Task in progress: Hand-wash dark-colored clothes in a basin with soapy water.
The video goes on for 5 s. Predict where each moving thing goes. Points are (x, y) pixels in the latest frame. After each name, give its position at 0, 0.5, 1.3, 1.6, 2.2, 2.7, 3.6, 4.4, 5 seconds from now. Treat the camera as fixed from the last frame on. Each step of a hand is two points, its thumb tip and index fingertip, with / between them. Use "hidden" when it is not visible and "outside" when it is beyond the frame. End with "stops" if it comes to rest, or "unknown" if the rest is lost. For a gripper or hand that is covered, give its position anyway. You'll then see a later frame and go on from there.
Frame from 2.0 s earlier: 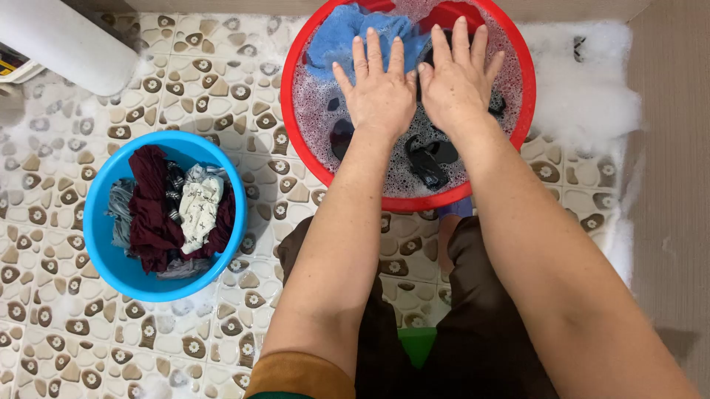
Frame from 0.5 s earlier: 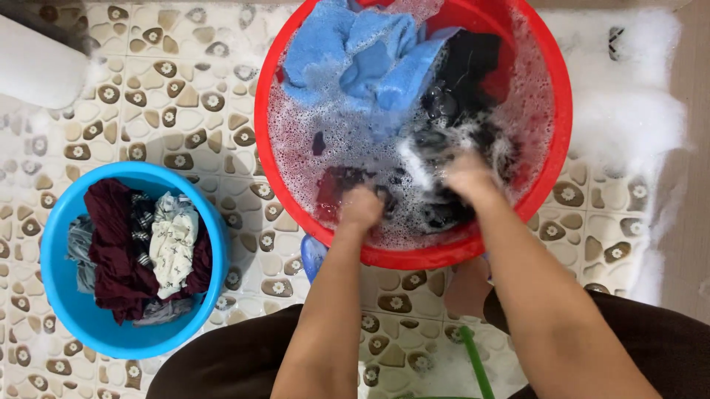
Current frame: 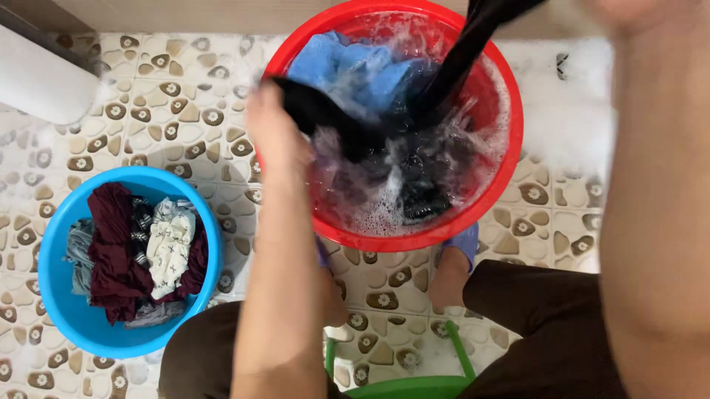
black garment: (383, 122) (383, 108) (386, 135) (381, 136) (392, 91) (361, 171) (367, 172) (355, 163) (349, 160)
left hand: (269, 86)/(274, 82) (275, 102)/(272, 93) (349, 177)/(373, 170) (348, 181)/(384, 189) (300, 62)/(317, 40) (354, 169)/(390, 167) (379, 182)/(387, 172) (376, 169)/(389, 160) (371, 175)/(388, 171)

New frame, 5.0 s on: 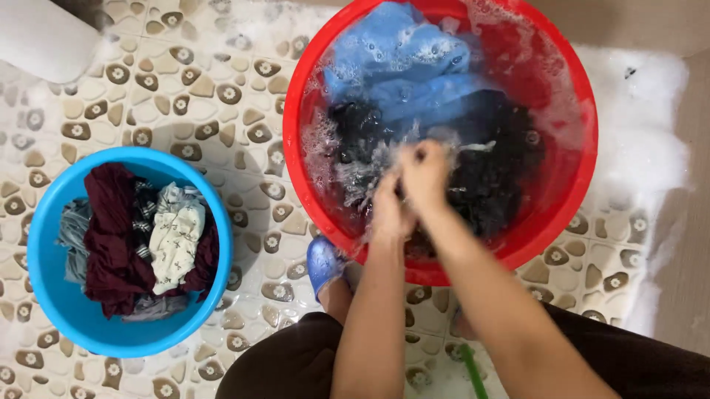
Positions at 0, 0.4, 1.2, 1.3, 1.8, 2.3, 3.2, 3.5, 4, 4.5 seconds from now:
black garment: (366, 150) (378, 165) (371, 146) (373, 149) (381, 154) (384, 151) (391, 156) (401, 164) (392, 159) (407, 205)
left hand: (389, 168)/(406, 164) (392, 172)/(404, 165) (392, 162)/(399, 157) (388, 161)/(400, 161) (401, 178)/(402, 172) (391, 178)/(407, 193) (368, 187)/(393, 177) (376, 156)/(405, 154) (416, 160)/(404, 153) (369, 156)/(399, 166)
right hand: (399, 157)/(409, 162) (420, 141)/(428, 141) (407, 134)/(414, 140) (374, 213)/(379, 214) (422, 148)/(424, 158) (404, 180)/(414, 178) (399, 211)/(410, 175) (379, 215)/(388, 201) (469, 137)/(479, 139) (385, 165)/(393, 156)

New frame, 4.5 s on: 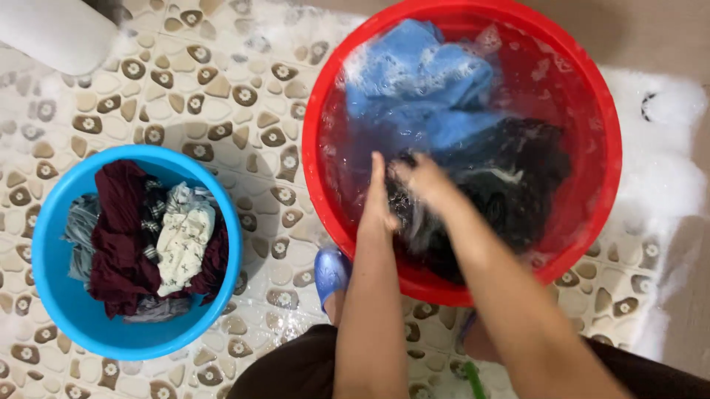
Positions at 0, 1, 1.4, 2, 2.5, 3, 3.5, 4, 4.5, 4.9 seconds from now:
black garment: (410, 205) (414, 191) (422, 224) (414, 199) (429, 202) (398, 204) (415, 191) (423, 191) (424, 201) (406, 179)
left hand: (375, 154)/(403, 165) (380, 173)/(397, 167) (397, 182)/(409, 163) (373, 174)/(377, 174) (404, 168)/(413, 163) (370, 173)/(396, 166) (369, 174)/(396, 163) (405, 178)/(404, 158) (398, 177)/(403, 166) (397, 172)/(413, 180)
right hand: (391, 164)/(399, 155) (417, 141)/(438, 132) (399, 174)/(412, 158) (403, 192)/(419, 168) (412, 158)/(432, 145) (411, 148)/(418, 149) (400, 196)/(414, 189) (412, 152)/(418, 154) (437, 150)/(437, 159) (408, 176)/(411, 176)

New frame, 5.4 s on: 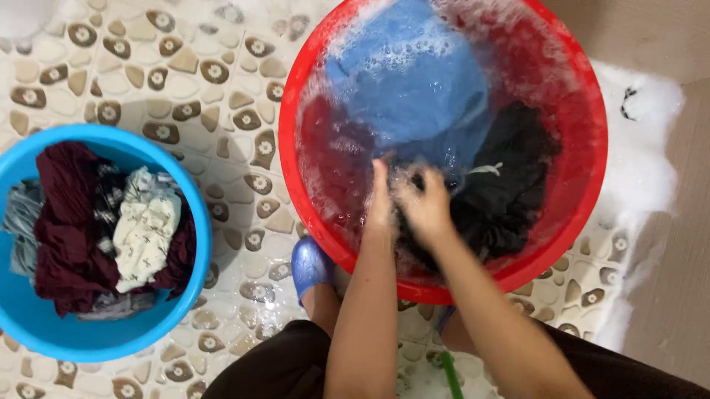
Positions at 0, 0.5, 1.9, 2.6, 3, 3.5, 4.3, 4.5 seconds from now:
black garment: (410, 194) (411, 198) (405, 155) (380, 149) (377, 151) (384, 151) (376, 130) (381, 132)
left hand: (376, 165)/(395, 165) (401, 170)/(403, 162) (418, 149)/(435, 125) (398, 161)/(417, 166) (394, 171)/(416, 160) (403, 167)/(421, 169) (383, 172)/(399, 181) (397, 169)/(418, 171)
right hand: (400, 183)/(411, 170) (409, 147)/(420, 151) (424, 179)/(435, 164) (419, 175)/(440, 153) (400, 192)/(408, 196) (410, 193)/(440, 175) (433, 178)/(438, 175) (401, 194)/(422, 200)

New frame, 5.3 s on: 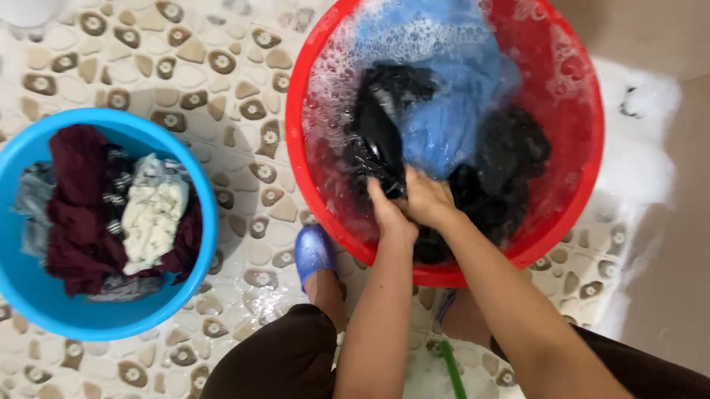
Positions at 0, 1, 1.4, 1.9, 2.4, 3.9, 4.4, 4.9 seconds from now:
black garment: (383, 139) (395, 166) (379, 162) (383, 164) (382, 169) (423, 148) (383, 141) (394, 156)
left hand: (369, 180)/(398, 171) (405, 148)/(415, 149) (377, 143)/(397, 154) (414, 156)/(426, 149) (347, 169)/(373, 161) (371, 134)/(428, 134) (410, 138)/(414, 111) (386, 153)/(400, 147)
right hand: (392, 204)/(403, 164) (417, 130)/(430, 133) (401, 191)/(393, 165) (431, 146)/(442, 157) (400, 185)/(400, 170) (476, 85)/(446, 91) (415, 152)/(422, 146) (430, 139)/(435, 137)

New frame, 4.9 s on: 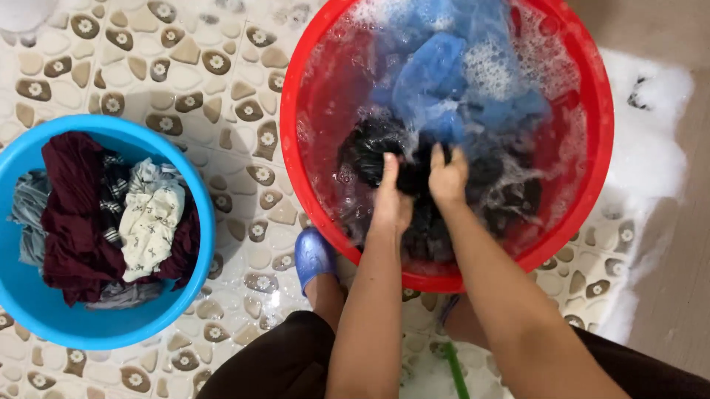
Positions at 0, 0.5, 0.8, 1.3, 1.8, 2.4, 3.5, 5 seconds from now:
black garment: (399, 161) (399, 166) (404, 163) (398, 177) (425, 116) (392, 178) (378, 163) (375, 186)
left hand: (392, 158)/(406, 152) (414, 144)/(429, 145) (422, 158)/(443, 163) (381, 174)/(411, 171) (409, 98)/(453, 84) (384, 159)/(386, 167) (381, 167)/(405, 162) (347, 158)/(370, 155)
right hand: (437, 144)/(442, 142) (458, 120)/(460, 130) (459, 109)/(478, 106) (404, 176)/(405, 158) (431, 181)/(444, 176) (417, 169)/(434, 151) (401, 182)/(415, 137) (362, 179)/(372, 154)

